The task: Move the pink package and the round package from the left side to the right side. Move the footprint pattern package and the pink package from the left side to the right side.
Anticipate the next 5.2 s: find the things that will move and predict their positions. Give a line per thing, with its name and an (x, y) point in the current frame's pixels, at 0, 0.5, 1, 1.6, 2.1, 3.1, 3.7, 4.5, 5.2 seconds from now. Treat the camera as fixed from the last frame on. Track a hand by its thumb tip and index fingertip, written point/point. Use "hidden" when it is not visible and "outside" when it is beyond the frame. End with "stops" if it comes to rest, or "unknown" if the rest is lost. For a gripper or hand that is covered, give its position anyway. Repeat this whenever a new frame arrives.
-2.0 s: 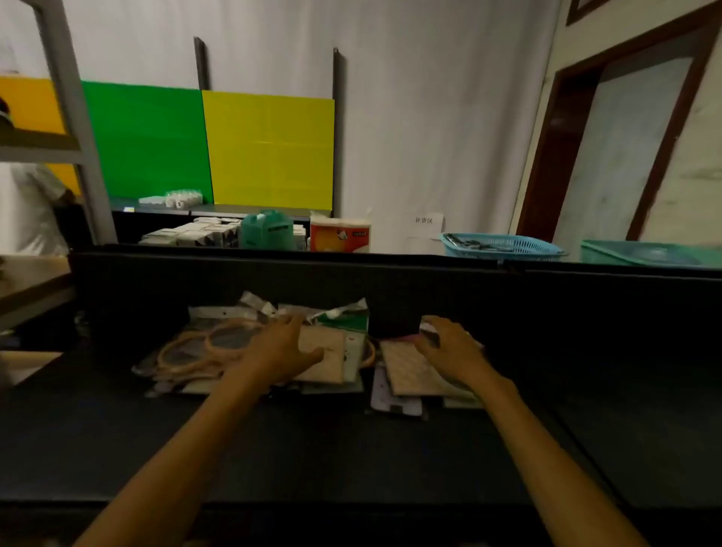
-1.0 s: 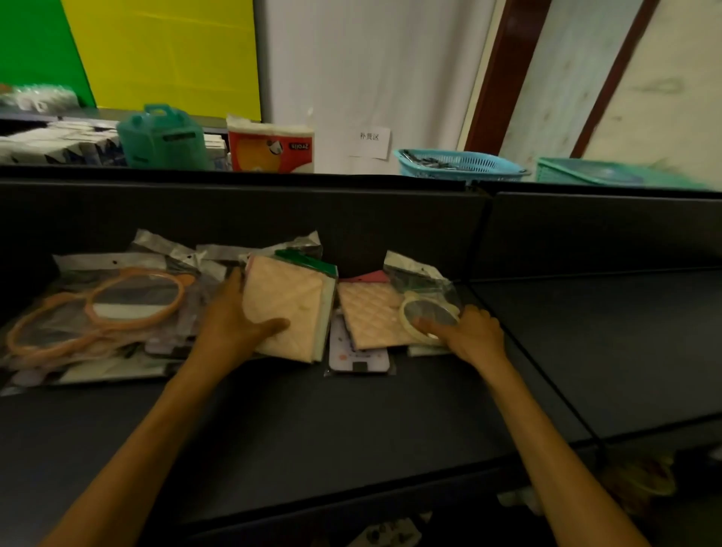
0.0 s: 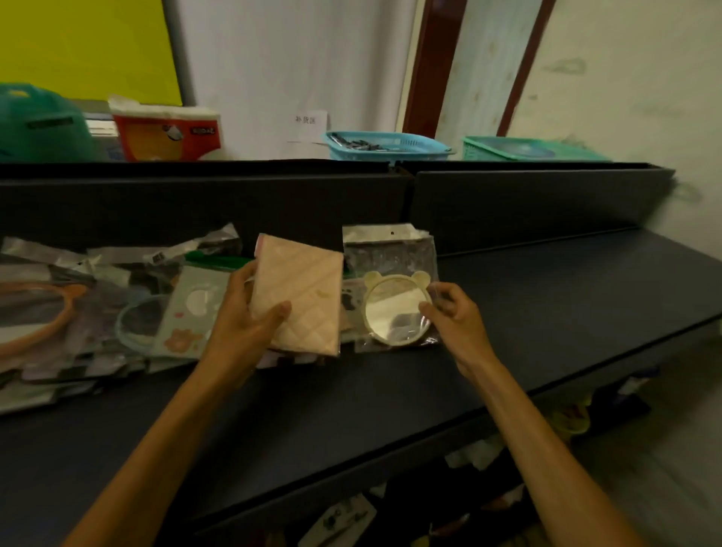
pink quilted package: (297, 295) (533, 324) (664, 320) (666, 252) (649, 244) (622, 269) (615, 268) stops
cream round mirror package: (395, 302) (680, 351) outside outside (700, 250) (677, 254) (669, 254) stops
left hand: (289, 299)/(257, 257) (538, 333)/(500, 283) (671, 323)/(636, 283) (669, 255)/(651, 224) (658, 246)/(635, 222) (639, 267)/(606, 255) (630, 272)/(601, 251) (506, 397)/(458, 365) (264, 353)/(218, 313)
right hand: (421, 305)/(425, 287) (649, 348)/(640, 333) outside outside (706, 249)/(696, 240) (684, 252)/(673, 237) (653, 255)/(640, 240) (529, 328)/(507, 303) (347, 314)/(333, 287)

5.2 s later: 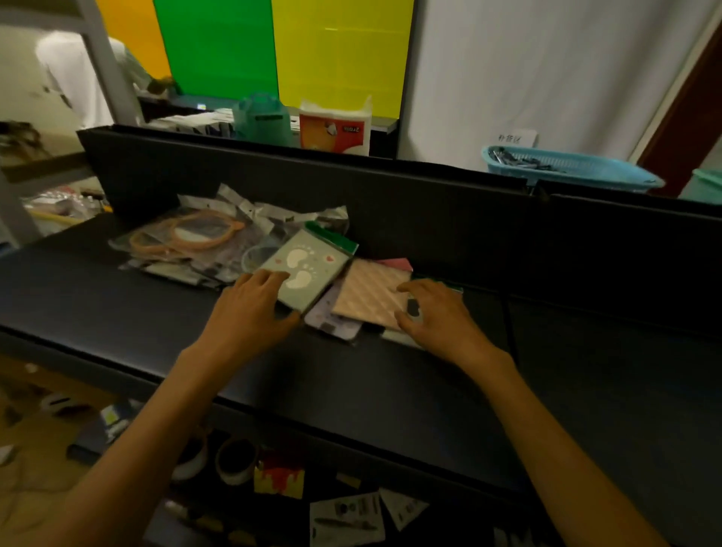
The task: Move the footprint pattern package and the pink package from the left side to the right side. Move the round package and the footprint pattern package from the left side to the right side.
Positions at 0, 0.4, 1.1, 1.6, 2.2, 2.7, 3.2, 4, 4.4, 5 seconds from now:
green footprint package with hearts: (305, 266) (305, 266) (288, 252) (345, 267) (686, 459) outside outside outside outside outside
pink quilted package with pink tab: (372, 292) (372, 292) (383, 294) (459, 328) outside outside outside outside outside outside
left hand: (302, 308)/(287, 264) (303, 283)/(291, 238) (278, 257)/(276, 225) (322, 280)/(325, 246) (670, 495)/(659, 414) outside outside outside outside outside/(709, 377)
right hand: (394, 313)/(397, 284) (375, 299)/(398, 277) (368, 292)/(408, 273) (460, 336)/(493, 313) outside outside outside outside outside outside

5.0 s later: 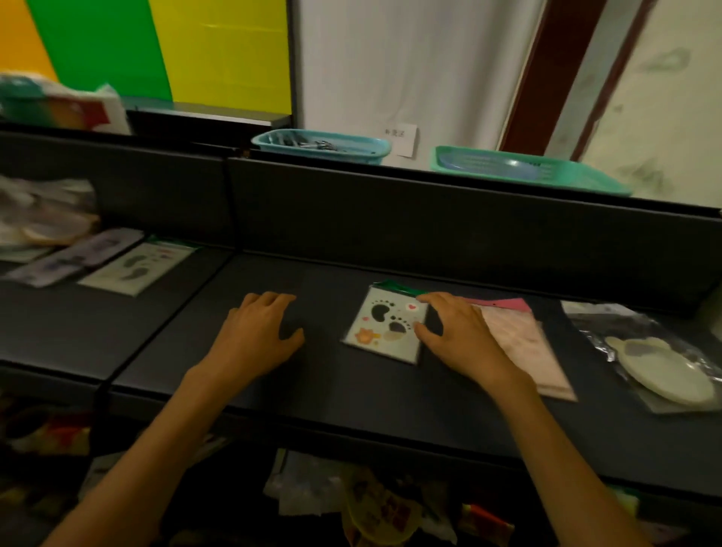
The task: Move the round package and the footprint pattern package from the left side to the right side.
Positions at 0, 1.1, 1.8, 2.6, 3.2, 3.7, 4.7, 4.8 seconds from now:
orange round mirror package: (17, 219) (17, 219) (17, 219) (46, 214) (9, 207) (75, 250) (270, 266) (278, 260)
Happy Day footprint package: (139, 266) (139, 266) (139, 266) (141, 265) (120, 276) (163, 340) (390, 332) (392, 318)
left hand: (305, 327)/(294, 287) outside (14, 232)/(21, 212) (40, 230)/(33, 186) outside/(0, 192) (56, 260)/(71, 237) (252, 279)/(255, 250) (259, 272)/(262, 245)
right hand: (412, 322)/(417, 294) (80, 289)/(104, 263) (93, 262)/(132, 236) (99, 270)/(169, 241) (107, 272)/(134, 255) (153, 347)/(180, 322) (403, 335)/(425, 314) (404, 320)/(424, 299)

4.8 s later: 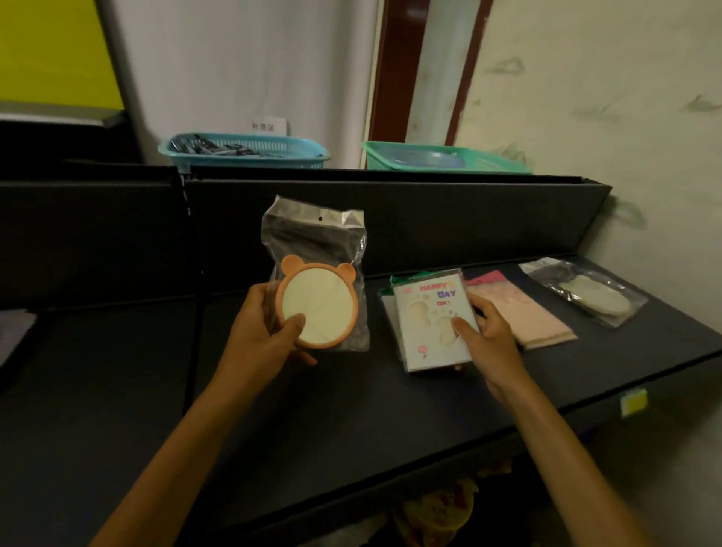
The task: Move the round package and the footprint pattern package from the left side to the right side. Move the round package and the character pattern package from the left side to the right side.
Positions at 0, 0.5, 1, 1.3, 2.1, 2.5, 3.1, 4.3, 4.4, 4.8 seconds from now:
orange round mirror package: (317, 297) (351, 270) (509, 266) (569, 273) (591, 289) stops
Happy Day footprint package: (435, 320) (403, 316) stops
left hand: (302, 317)/(287, 284) (340, 287)/(327, 259) (506, 276)/(496, 255) (574, 283)/(556, 266) (603, 294)/(565, 277) (565, 305)/(535, 272) (411, 394)/(371, 346) outside outside outside
right hand: (454, 319)/(461, 295) (465, 303)/(469, 280) (596, 299)/(591, 278) (639, 286)/(630, 273) (652, 280)/(641, 266) (627, 283)/(605, 263) (489, 350)/(472, 317) outside outside outside

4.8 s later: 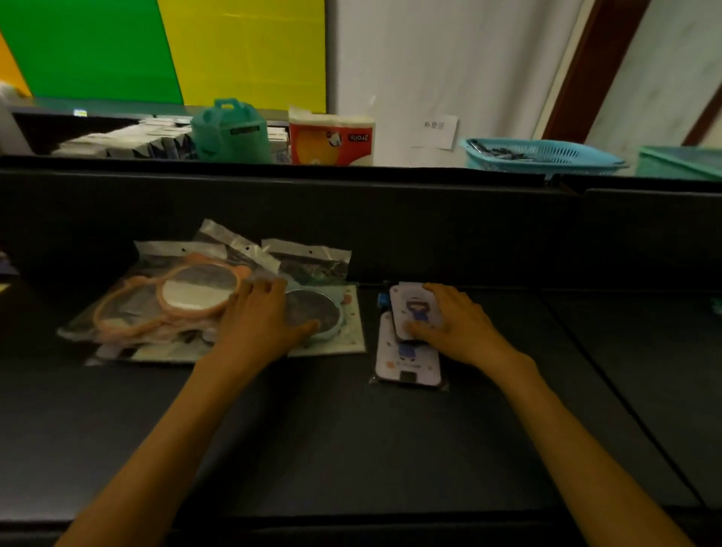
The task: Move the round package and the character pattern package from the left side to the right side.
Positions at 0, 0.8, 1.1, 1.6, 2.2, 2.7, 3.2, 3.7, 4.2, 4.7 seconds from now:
blue round mirror package: (310, 310) (319, 298) (330, 288) (469, 329) outside outside outside (676, 332) (704, 318) outside
lilac cartoon character package: (415, 310) (433, 303) (465, 307) (623, 376) outside outside outside (693, 339) stops
left hand: (322, 324)/(286, 279) (318, 312)/(293, 266) (323, 294)/(309, 261) (459, 343)/(446, 305) outside outside outside (700, 350)/(671, 312) outside/(705, 299) outside
right hand: (404, 326)/(423, 281) (428, 317)/(444, 294) (461, 319)/(481, 298) (654, 399)/(678, 364) outside outside outside outside outside outside

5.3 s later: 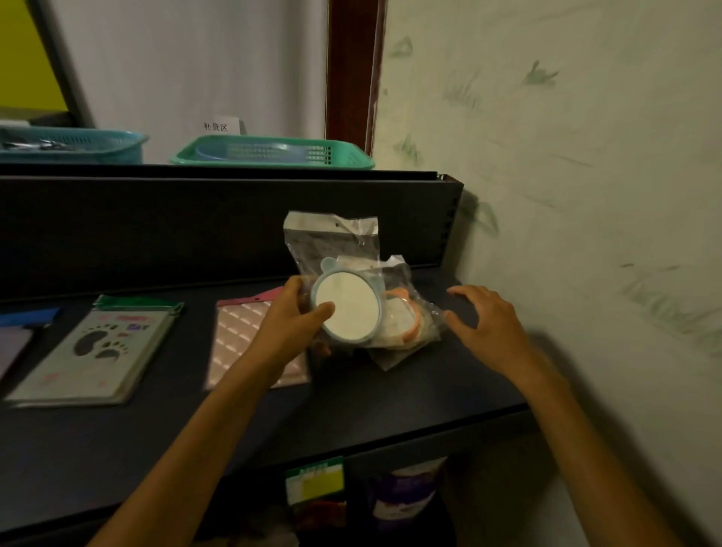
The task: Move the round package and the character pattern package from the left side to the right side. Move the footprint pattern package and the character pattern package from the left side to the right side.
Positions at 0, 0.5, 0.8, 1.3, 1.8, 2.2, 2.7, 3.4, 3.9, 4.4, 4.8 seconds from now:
blue round mirror package: (345, 300) (383, 303) (384, 304) (382, 294) (382, 294) (382, 294) hidden hidden hidden hidden hidden
left hand: (330, 304)/(319, 280) (383, 307)/(351, 282) (368, 314)/(336, 283) (268, 343)/(249, 292) outside outside outside outside outside outside outside
right hand: (445, 315)/(447, 291) (459, 304)/(461, 281) (448, 300)/(450, 277) (349, 328)/(351, 294) (34, 428)/(56, 374) outside outside outside outside outside outside

